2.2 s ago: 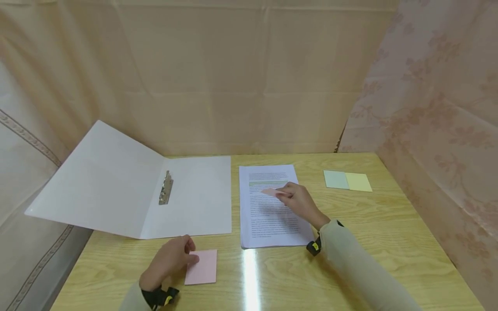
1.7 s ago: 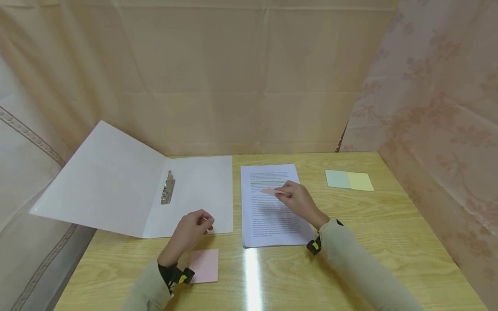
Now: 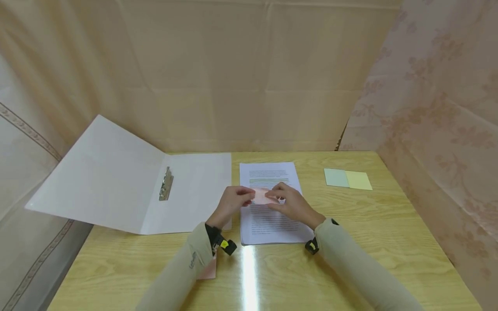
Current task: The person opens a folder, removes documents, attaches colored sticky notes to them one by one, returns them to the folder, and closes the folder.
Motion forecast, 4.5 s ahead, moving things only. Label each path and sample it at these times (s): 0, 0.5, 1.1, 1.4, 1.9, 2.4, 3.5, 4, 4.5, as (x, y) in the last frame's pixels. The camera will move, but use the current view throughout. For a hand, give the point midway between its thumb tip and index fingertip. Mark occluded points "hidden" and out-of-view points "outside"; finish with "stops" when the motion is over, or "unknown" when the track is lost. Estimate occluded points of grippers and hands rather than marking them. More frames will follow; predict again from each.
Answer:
pink sticky note: (263, 196) (260, 198) (260, 199) (259, 203) (259, 209) stops
left hand: (256, 194) (253, 195) (254, 197) (254, 201) (253, 208) (253, 207) (252, 205) (251, 203) (254, 208)
right hand: (266, 201) (265, 195) (266, 196) (265, 200) (266, 210) (261, 210) (266, 204) (264, 205) (262, 206)

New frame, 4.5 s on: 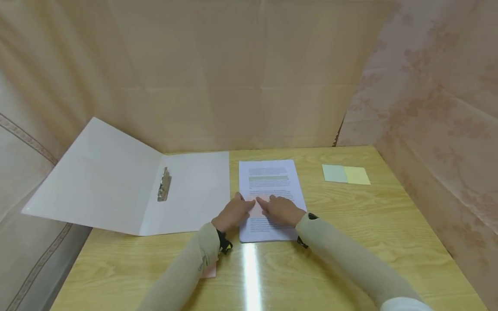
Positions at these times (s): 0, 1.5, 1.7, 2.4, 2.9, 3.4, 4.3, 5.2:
pink sticky note pad: (211, 271) (211, 271) (205, 262) (193, 264) (198, 276) stops
left hand: (253, 206) (226, 231) (218, 243) (202, 257) (232, 222) (247, 217) (242, 214) (239, 216)
right hand: (260, 204) (262, 213) (262, 215) (269, 218) (268, 218) (266, 216) (296, 184) (334, 176)

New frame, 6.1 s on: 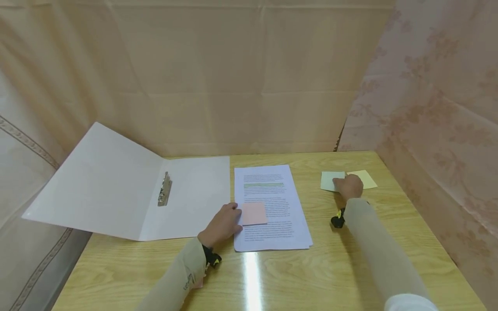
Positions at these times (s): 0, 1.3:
green sticky note pad: (332, 181) (295, 191)
left hand: (241, 220) (250, 211)
right hand: (339, 181) (304, 185)

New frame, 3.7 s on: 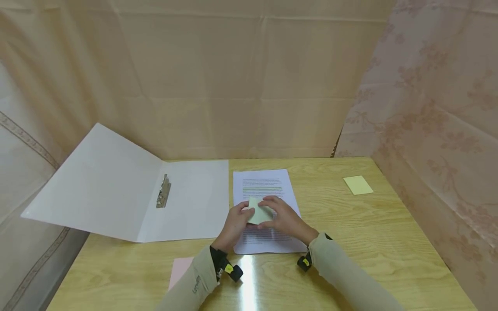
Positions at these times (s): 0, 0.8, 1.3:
green sticky note pad: (260, 212) (262, 219) (260, 224)
left hand: (255, 205) (260, 207) (257, 216)
right hand: (259, 216) (265, 208) (266, 209)

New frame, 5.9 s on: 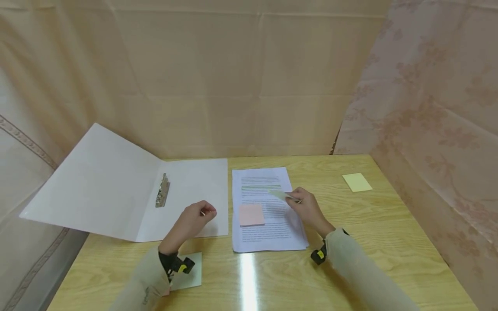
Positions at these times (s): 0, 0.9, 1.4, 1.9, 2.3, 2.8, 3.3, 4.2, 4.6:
green sticky note: (280, 195) (272, 198) (271, 203) (269, 208) (266, 207) (269, 207) (275, 210) (278, 216) (277, 217)
left hand: (216, 212) (252, 205) (261, 201) (260, 203) (259, 202) (259, 203) (265, 206) (271, 212) (272, 213)
right hand: (286, 196) (279, 201) (276, 204) (272, 208) (273, 204) (277, 202) (282, 204) (286, 212) (286, 214)

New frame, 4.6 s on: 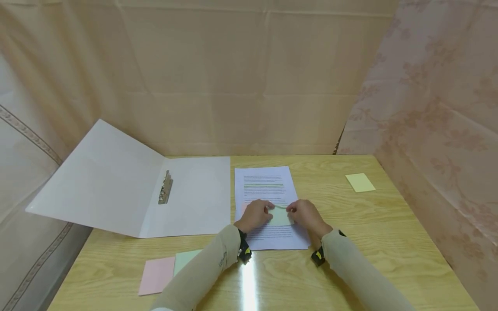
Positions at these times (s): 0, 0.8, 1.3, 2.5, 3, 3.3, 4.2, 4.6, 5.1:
printed sheet with green highlight: (269, 206) (269, 206) (269, 206) (269, 206) (269, 206) (269, 206) (270, 206) (269, 203) (237, 181)
left hand: (274, 212) (272, 215) (273, 217) (273, 218) (271, 218) (275, 220) (278, 242) (275, 227) (225, 197)
right hand: (289, 214) (286, 210) (280, 212) (287, 213) (288, 217) (290, 213) (293, 210) (302, 197) (287, 212)

